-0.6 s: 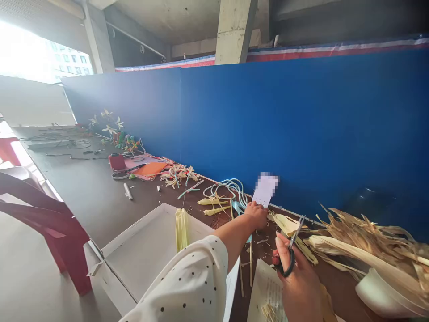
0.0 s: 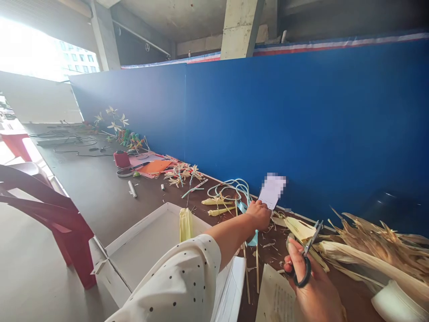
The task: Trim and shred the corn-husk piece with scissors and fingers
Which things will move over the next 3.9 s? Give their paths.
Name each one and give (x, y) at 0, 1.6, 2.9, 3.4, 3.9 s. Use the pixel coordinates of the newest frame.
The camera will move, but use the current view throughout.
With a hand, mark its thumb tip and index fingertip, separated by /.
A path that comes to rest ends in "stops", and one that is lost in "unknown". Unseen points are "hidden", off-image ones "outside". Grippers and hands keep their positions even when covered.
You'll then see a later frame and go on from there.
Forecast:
left hand: (267, 221)/(268, 216) (263, 218)/(267, 210) (258, 210)/(267, 213) stops

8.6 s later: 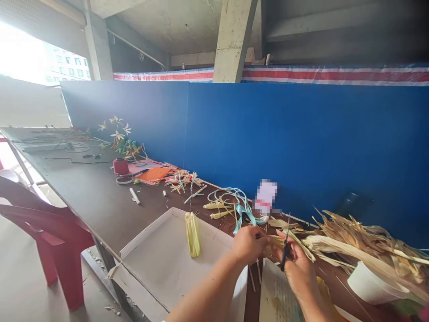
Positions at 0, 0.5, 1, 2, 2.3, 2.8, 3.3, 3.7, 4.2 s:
black-handled scissors: (286, 244) (291, 243) (309, 250) (323, 254) (303, 249) (298, 245) (299, 247) (300, 247) (294, 247)
yellowish corn-husk piece: (275, 243) (273, 249) (281, 250) (288, 240) (272, 236) (265, 229) (251, 221) (255, 221) (261, 224)
left hand: (267, 240)/(266, 242) (269, 235)/(261, 243) (272, 241)/(261, 243) (264, 227)/(264, 232) (284, 241)/(279, 242) (281, 241)/(279, 237) (264, 225)/(260, 226) (268, 227)/(264, 230) (272, 231)/(270, 231)
right hand: (273, 248)/(278, 231) (278, 245)/(278, 236) (291, 242)/(295, 234) (303, 241)/(313, 237) (285, 239)/(294, 231) (278, 238)/(286, 231) (282, 238)/(285, 230) (278, 239)/(286, 232) (274, 240)/(281, 234)

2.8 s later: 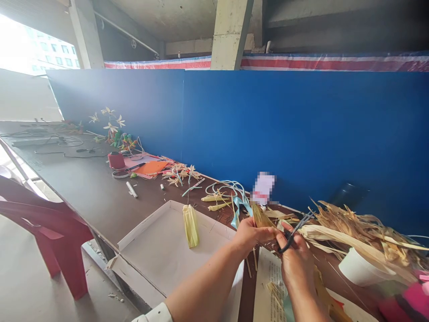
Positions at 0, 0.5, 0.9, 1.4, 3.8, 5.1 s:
black-handled scissors: (294, 233) (295, 235) (296, 235) (290, 235) (291, 233) (264, 237)
yellowish corn-husk piece: (262, 219) (248, 212) (253, 212) (258, 214) (259, 217) (242, 204)
left hand: (278, 230)/(275, 226) (261, 215)/(257, 216) (265, 217)/(261, 220) (269, 220)/(267, 221) (269, 223)/(264, 223) (252, 205)/(245, 212)
right hand: (275, 227)/(282, 221) (278, 227)/(282, 220) (275, 228)/(283, 222) (270, 229)/(278, 223) (275, 228)/(277, 222) (256, 236)/(252, 234)

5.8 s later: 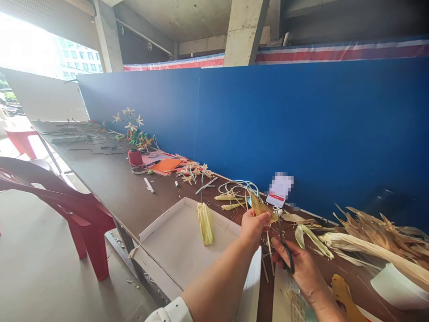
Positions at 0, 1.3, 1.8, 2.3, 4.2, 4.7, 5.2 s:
yellowish corn-husk piece: (261, 207) (261, 210) (259, 209) (260, 207) (264, 207) (264, 209) (269, 215)
left hand: (273, 213)/(268, 212) (274, 214)/(270, 213) (273, 212)/(269, 213) (272, 210)/(266, 214) (273, 214)/(269, 216) (271, 216)/(269, 218) (279, 222)/(277, 221)

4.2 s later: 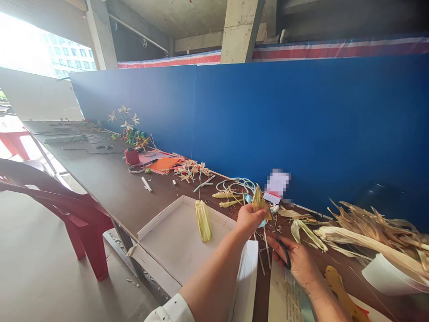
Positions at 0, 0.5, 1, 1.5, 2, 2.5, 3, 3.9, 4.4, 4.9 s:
yellowish corn-husk piece: (261, 203) (261, 205) (265, 211) (264, 208) (263, 205) (264, 205) (264, 205) (269, 210) (269, 208) (269, 207)
left hand: (269, 210)/(265, 212) (268, 211)/(266, 214) (275, 217)/(274, 217) (269, 217)/(269, 216) (266, 213)/(263, 216) (265, 213)/(263, 216) (266, 213)/(264, 216) (273, 216)/(268, 220) (270, 211)/(261, 215) (278, 219)/(271, 220)

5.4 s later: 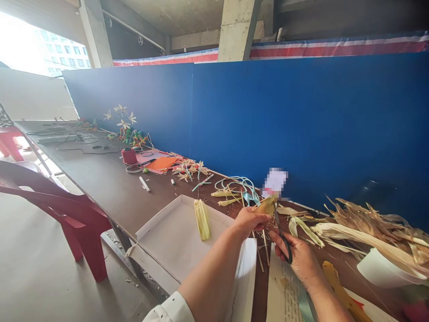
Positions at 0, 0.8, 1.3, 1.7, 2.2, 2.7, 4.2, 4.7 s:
left hand: (274, 218)/(268, 217) (273, 216)/(266, 216) (276, 218)/(267, 218) (275, 218)/(267, 218) (273, 218)/(267, 217) (273, 216)/(266, 214) (266, 211)/(260, 211) (268, 211)/(262, 212)

